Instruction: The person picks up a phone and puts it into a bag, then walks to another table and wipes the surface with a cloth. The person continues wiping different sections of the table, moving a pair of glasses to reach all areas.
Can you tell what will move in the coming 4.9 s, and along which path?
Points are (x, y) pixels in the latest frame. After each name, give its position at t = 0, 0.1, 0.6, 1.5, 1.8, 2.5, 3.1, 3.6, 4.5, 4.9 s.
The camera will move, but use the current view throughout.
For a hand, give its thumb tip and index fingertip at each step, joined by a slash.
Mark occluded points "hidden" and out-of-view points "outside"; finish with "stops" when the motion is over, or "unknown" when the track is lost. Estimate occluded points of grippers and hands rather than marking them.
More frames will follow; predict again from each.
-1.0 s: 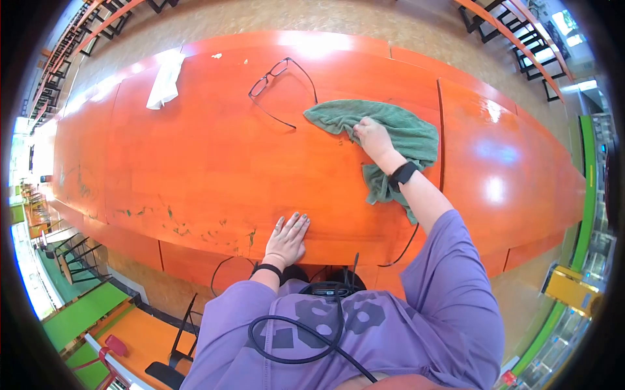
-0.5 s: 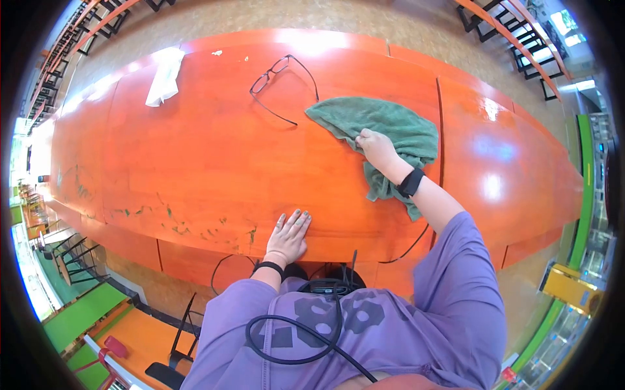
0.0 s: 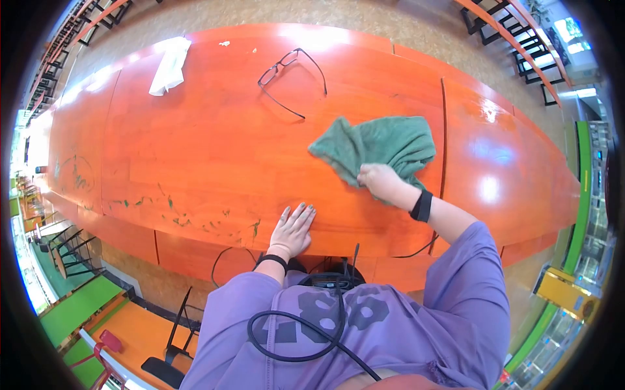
green cloth: (379, 148) (373, 155) (396, 121) (363, 202) (358, 204) (342, 207) (239, 200) (273, 201) (290, 208) (287, 210)
right hand: (362, 180)/(364, 181) (359, 187)/(360, 187) (359, 106)/(363, 103) (334, 242)/(334, 236) (338, 240)/(341, 207) (332, 254)/(318, 222) (239, 246)/(215, 222) (298, 228)/(272, 228) (317, 252)/(294, 245) (284, 254)/(280, 241)

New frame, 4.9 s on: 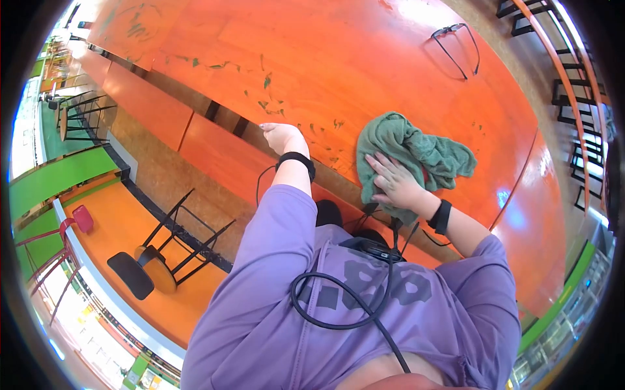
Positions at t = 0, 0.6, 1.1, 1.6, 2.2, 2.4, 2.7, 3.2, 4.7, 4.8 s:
green cloth: (407, 156) (412, 154) (394, 145) (413, 159) (393, 145) (409, 158) (412, 153) (397, 142) (377, 141) (378, 141)
right hand: (377, 198)/(383, 182) (394, 189)/(395, 185) (360, 175)/(361, 168) (399, 208)/(402, 207) (369, 178)/(364, 176) (406, 183)/(399, 180) (392, 180)/(393, 174) (371, 184)/(369, 180) (334, 164)/(335, 163) (342, 171)/(341, 169)

